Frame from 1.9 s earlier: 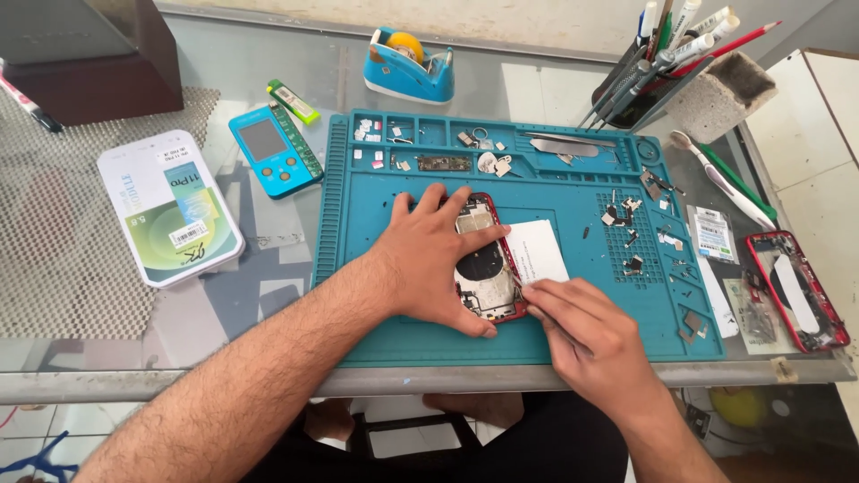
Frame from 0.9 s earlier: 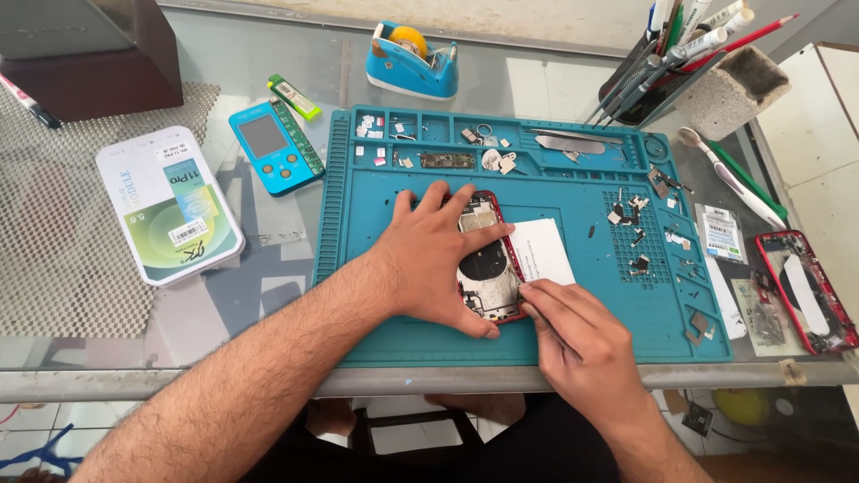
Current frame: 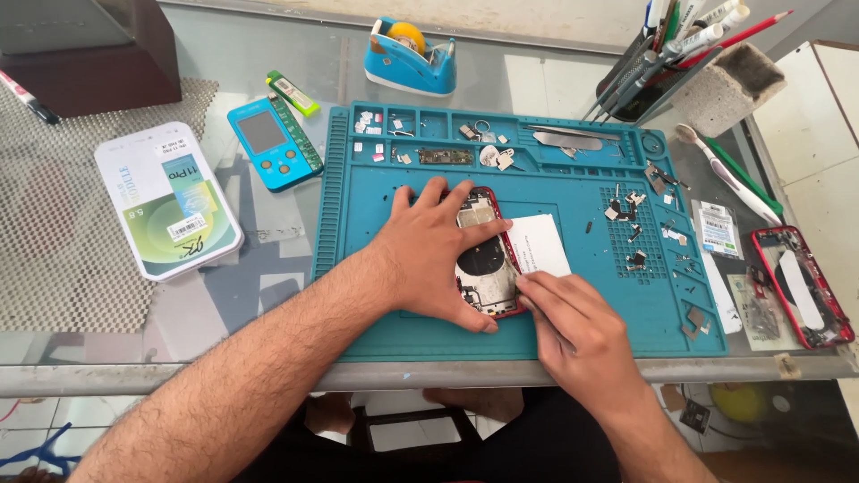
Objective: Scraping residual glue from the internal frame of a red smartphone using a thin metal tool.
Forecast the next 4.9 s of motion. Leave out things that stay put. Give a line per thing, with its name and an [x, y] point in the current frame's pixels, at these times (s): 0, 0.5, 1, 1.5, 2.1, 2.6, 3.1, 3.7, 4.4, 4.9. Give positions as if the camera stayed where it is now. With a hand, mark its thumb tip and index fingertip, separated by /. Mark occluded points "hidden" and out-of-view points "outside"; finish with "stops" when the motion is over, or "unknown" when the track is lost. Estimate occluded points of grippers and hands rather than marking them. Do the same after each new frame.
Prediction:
thin metal tweezers: [545, 317] [551, 320] [547, 322] [547, 321] [581, 323] [842, 92] outside [573, 279] [566, 286] [566, 286]
white toothbrush: [727, 174] [727, 174] [727, 174] [727, 174] [727, 174] [727, 174] [727, 174] [727, 174] [719, 175] [754, 215]
left hand: [493, 333]/[512, 221] [493, 333]/[510, 221] [493, 333]/[511, 221] [493, 333]/[511, 221] [491, 329]/[509, 218] [494, 337]/[507, 217] [488, 334]/[505, 217] [489, 329]/[493, 209] [487, 329]/[507, 192] [501, 342]/[518, 195]
right hand: [529, 302]/[520, 285] [531, 307]/[524, 289] [531, 306]/[522, 290] [534, 305]/[526, 287] [558, 306]/[556, 296] [822, 79]/[822, 81] [839, 89]/[833, 94] [556, 309]/[558, 265] [721, 195]/[728, 179] [730, 243]/[717, 231]

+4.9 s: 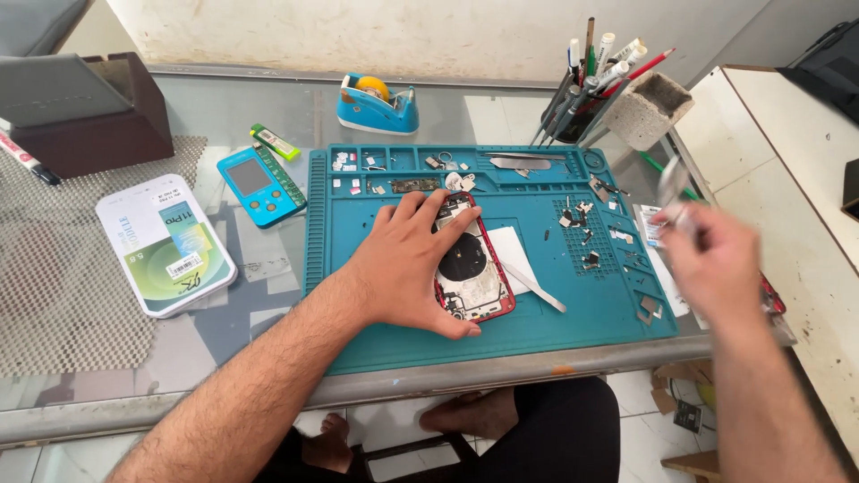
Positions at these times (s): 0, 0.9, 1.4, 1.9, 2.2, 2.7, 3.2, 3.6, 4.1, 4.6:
red smartphone frame with exposed black charging coil: [466, 258] [616, 335] [691, 381] [737, 416] [751, 419] [763, 425] [765, 416] [768, 407] [639, 303] [448, 242]
white toothbrush: [675, 208] [710, 393] [774, 409] outside outside outside outside outside [818, 283] [654, 166]
left hand: [475, 336]/[476, 206] [626, 306]/[584, 270] [698, 367]/[691, 385] [737, 388]/[722, 420] [753, 391]/[740, 425] [763, 398]/[747, 428] [765, 389]/[751, 420] [764, 380]/[765, 412] [635, 259]/[634, 284] [443, 176]/[442, 217]
right hand: [659, 233]/[647, 224] [663, 376]/[642, 359] [777, 422]/[762, 392] outside outside outside outside outside [795, 302]/[788, 278] [660, 175]/[662, 163]

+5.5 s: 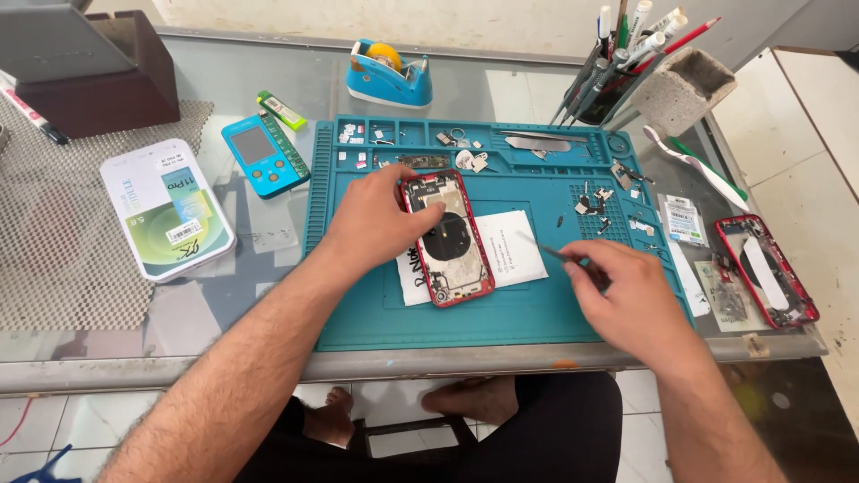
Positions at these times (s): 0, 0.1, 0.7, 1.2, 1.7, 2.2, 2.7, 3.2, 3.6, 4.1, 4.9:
thin metal tweezers: [565, 260] [562, 265] [569, 287] [588, 281] [565, 274] [513, 317] [561, 290] [559, 295] [573, 288] [569, 290] [567, 292]
left hand: [440, 207]/[415, 178] [445, 212]/[417, 185] [472, 255]/[436, 190] [459, 253]/[447, 189] [462, 277]/[444, 188] [463, 279]/[445, 188] [465, 267]/[472, 222] [483, 284]/[488, 281] [465, 278]/[476, 282] [448, 390]/[454, 383] [459, 256]/[456, 180]
right hand: [570, 269]/[556, 255] [564, 277]/[550, 259] [556, 285]/[568, 283] [581, 286]/[584, 269] [554, 276]/[551, 270] [497, 317]/[494, 303] [552, 288]/[539, 277] [559, 296]/[546, 286] [579, 293]/[562, 283] [583, 289]/[563, 281] [568, 287]/[555, 282]

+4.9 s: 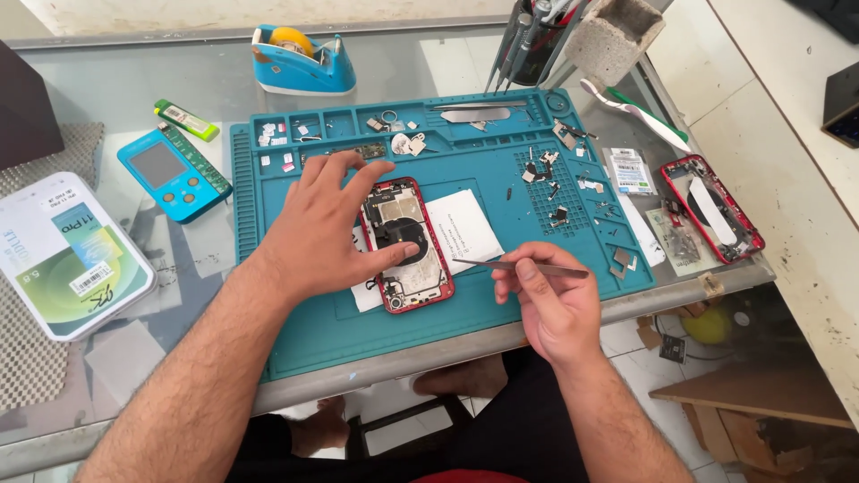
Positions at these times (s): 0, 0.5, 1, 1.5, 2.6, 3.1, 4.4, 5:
thin metal tweezers: [523, 267] [509, 279] [474, 320] [459, 316] [462, 306] [464, 298] [467, 303] [483, 288]
left hand: [405, 250]/[388, 169] [404, 265]/[387, 175] [411, 269]/[376, 178] stops
right hand: [522, 264]/[508, 260] [490, 276]/[486, 264] [457, 314]/[449, 299] [441, 307]/[433, 295] [444, 292]/[435, 285] [447, 286]/[438, 277] [449, 289]/[441, 286] [455, 283]/[446, 275]

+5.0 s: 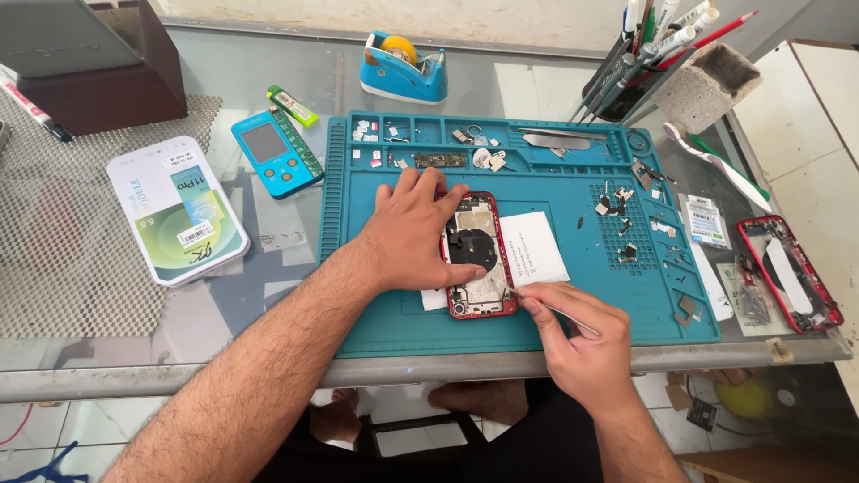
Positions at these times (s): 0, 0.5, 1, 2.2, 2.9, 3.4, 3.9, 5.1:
thin metal tweezers: [556, 310] [555, 309] [537, 338] [539, 338] [537, 333] [533, 331] [534, 331] [532, 320]
right hand: [528, 300]/[520, 291] [528, 299]/[521, 288] [514, 319]/[507, 314] [521, 323]/[515, 311] [522, 316]/[512, 305] [521, 313]/[510, 301] [520, 313]/[510, 300] [517, 307]/[509, 292]

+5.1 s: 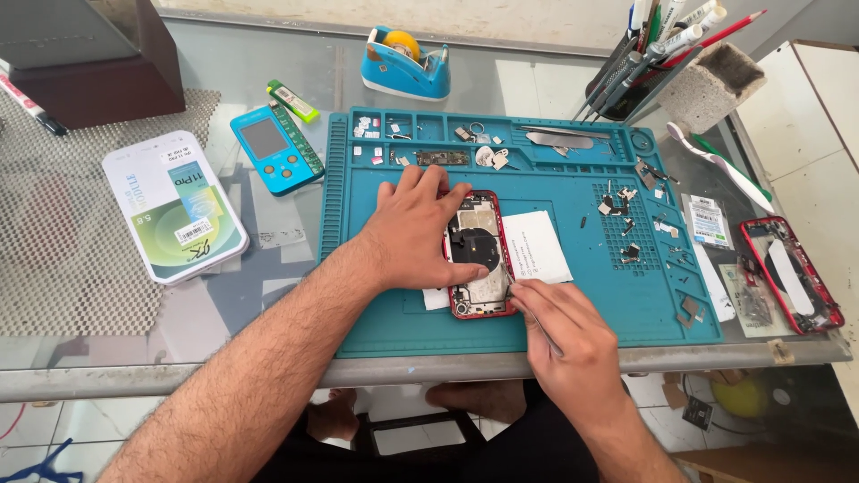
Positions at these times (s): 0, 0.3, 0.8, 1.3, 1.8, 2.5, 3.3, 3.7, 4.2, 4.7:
thin metal tweezers: [536, 321] [534, 320] [533, 322] [531, 318] [535, 323] [538, 333] [717, 366] [811, 386] outside outside
right hand: [521, 307]/[513, 292] [522, 307]/[513, 293] [522, 309]/[511, 294] [520, 306]/[510, 292] [523, 309]/[512, 295] [522, 314]/[513, 298] [698, 341]/[694, 331] outside outside outside/[858, 375]

